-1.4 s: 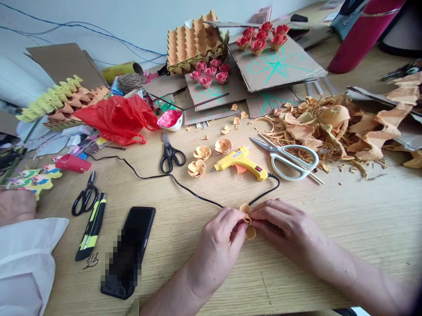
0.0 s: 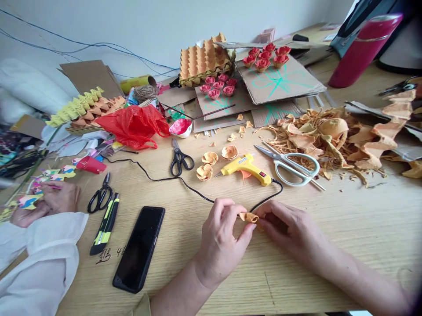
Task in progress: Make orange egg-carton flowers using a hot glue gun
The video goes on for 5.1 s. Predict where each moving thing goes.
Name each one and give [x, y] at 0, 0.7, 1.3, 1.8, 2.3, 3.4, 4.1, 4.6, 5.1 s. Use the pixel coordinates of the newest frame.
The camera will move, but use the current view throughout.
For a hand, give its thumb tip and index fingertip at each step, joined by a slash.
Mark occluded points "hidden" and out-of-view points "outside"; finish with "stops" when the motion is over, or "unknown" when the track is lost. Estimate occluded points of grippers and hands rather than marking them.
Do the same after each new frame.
orange egg-carton flower bud: [249, 218] [243, 213] [240, 212] [246, 210] [234, 205] [231, 202] [227, 199] stops
yellow hot glue gun: [246, 166] [246, 166] [244, 165] [266, 153] [277, 162] [297, 168] [280, 195] [278, 200] [276, 202]
left hand: [246, 221]/[247, 215] [240, 217]/[247, 208] [239, 217]/[244, 212] [245, 215]/[250, 212] [232, 208]/[238, 204] [231, 207]/[233, 201] [227, 205]/[225, 200] [229, 206]/[225, 202] [230, 207]/[228, 203]
right hand: [261, 219]/[258, 223] [266, 187]/[263, 180] [245, 177]/[255, 173] [268, 173]/[276, 158] [265, 179]/[293, 176] [298, 180]/[291, 191] [282, 213]/[273, 215] [284, 221]/[265, 206] [279, 222]/[263, 207]

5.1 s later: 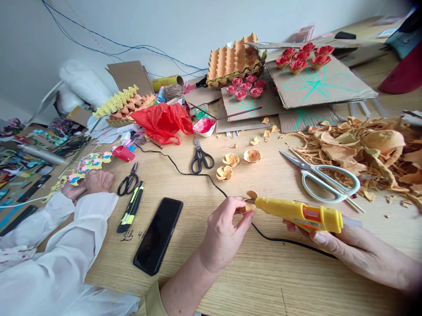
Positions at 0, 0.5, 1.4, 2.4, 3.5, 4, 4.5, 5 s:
orange egg-carton flower bud: [249, 203] [249, 203] [250, 202] [250, 202] [241, 196] [247, 200] [250, 201] [257, 212]
yellow hot glue gun: [304, 215] [304, 217] [300, 224] [298, 227] [308, 184] [301, 177] [295, 172] [291, 168]
left hand: [250, 212]/[249, 208] [248, 211]/[250, 208] [248, 211]/[250, 211] [247, 211]/[250, 211] [240, 203]/[239, 197] [244, 207]/[244, 202] [246, 209]/[246, 202] [253, 220]/[256, 214]
right hand: [307, 238]/[286, 218] [307, 239]/[285, 224] [306, 242]/[308, 246] [297, 241]/[297, 243] [311, 197]/[305, 207] unknown

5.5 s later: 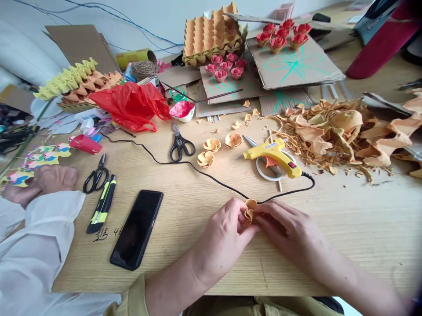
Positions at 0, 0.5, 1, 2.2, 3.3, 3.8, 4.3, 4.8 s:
orange egg-carton flower bud: [249, 212] [250, 214] [250, 217] [247, 214] [238, 200] [237, 197] [225, 190] [224, 189]
left hand: [252, 226]/[247, 218] [245, 220]/[249, 221] [245, 219]/[252, 222] [243, 220]/[247, 224] [235, 206]/[239, 207] [234, 201]/[234, 200] [224, 195]/[225, 196] [222, 193]/[224, 195]
right hand: [258, 219]/[253, 219] [258, 219]/[254, 223] [258, 219]/[258, 226] [275, 206]/[272, 212] unknown

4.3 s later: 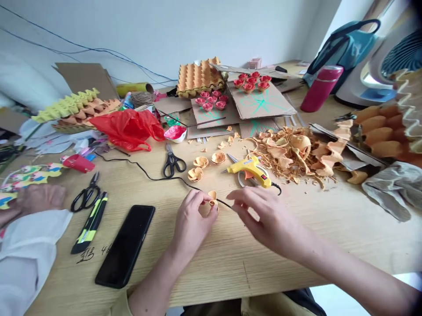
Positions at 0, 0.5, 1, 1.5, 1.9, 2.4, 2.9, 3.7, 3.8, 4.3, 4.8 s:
orange egg-carton flower bud: [212, 201] [212, 200] [218, 202] [229, 211] stops
left hand: [211, 205]/[212, 206] [210, 204]/[211, 205] [215, 208]/[218, 207] [226, 217]/[229, 216] [228, 217]/[231, 217] [228, 217]/[230, 215] [228, 217]/[232, 216] [229, 219]/[231, 216] [229, 219]/[231, 216] [226, 218]/[228, 213] [232, 215]/[232, 211]
right hand: [232, 219]/[221, 215] [240, 199]/[244, 204] [240, 194]/[241, 195] [234, 213]/[235, 216] [234, 212]/[234, 216] [235, 211]/[237, 215] [235, 210]/[238, 216] [235, 212]/[238, 216] [235, 212]/[237, 217] [241, 204]/[238, 209] [232, 211]/[231, 211]

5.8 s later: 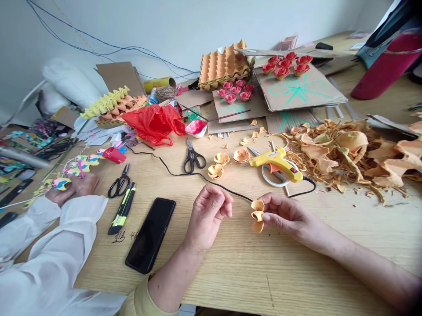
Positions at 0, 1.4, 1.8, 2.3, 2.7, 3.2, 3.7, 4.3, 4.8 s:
orange egg-carton flower bud: [257, 216] [268, 211] [260, 218] [259, 222] [257, 226] [257, 226] [257, 224] [246, 210] [244, 209]
left hand: [225, 194]/[218, 200] [236, 206]/[239, 195] [268, 239]/[261, 196] [267, 237]/[261, 211] [271, 244]/[262, 218] [267, 237]/[263, 216] [264, 233]/[262, 218] [251, 216]/[249, 204] [248, 214]/[246, 203]
right hand: [261, 215]/[256, 213] [273, 210]/[267, 208] [264, 217]/[259, 216] [268, 227]/[255, 222] [263, 230]/[253, 229] [264, 230]/[250, 224] [261, 229]/[249, 223] [275, 175]/[282, 161] [266, 167]/[283, 164]

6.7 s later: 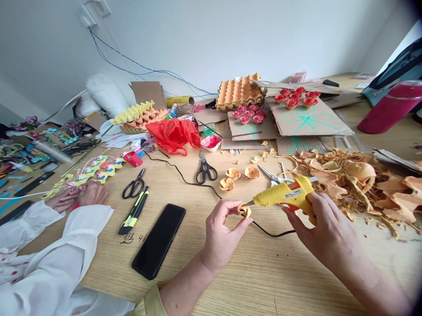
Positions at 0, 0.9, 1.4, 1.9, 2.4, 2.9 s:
orange egg-carton flower bud: [244, 211] [245, 211] [244, 210] [243, 210] [246, 213] [254, 222]
yellow hot glue gun: [289, 194] [292, 199] [294, 202] [291, 207] [301, 178] [286, 186]
left hand: [248, 218]/[243, 206] [248, 219]/[243, 207] [248, 218]/[243, 207] [245, 217]/[242, 207] [247, 219]/[245, 208] [256, 227]/[255, 218]
right hand: [285, 207]/[298, 207] [290, 210]/[304, 209] [293, 211]/[303, 206] [295, 211]/[299, 207] [291, 191]/[309, 188] [285, 203]/[291, 191]

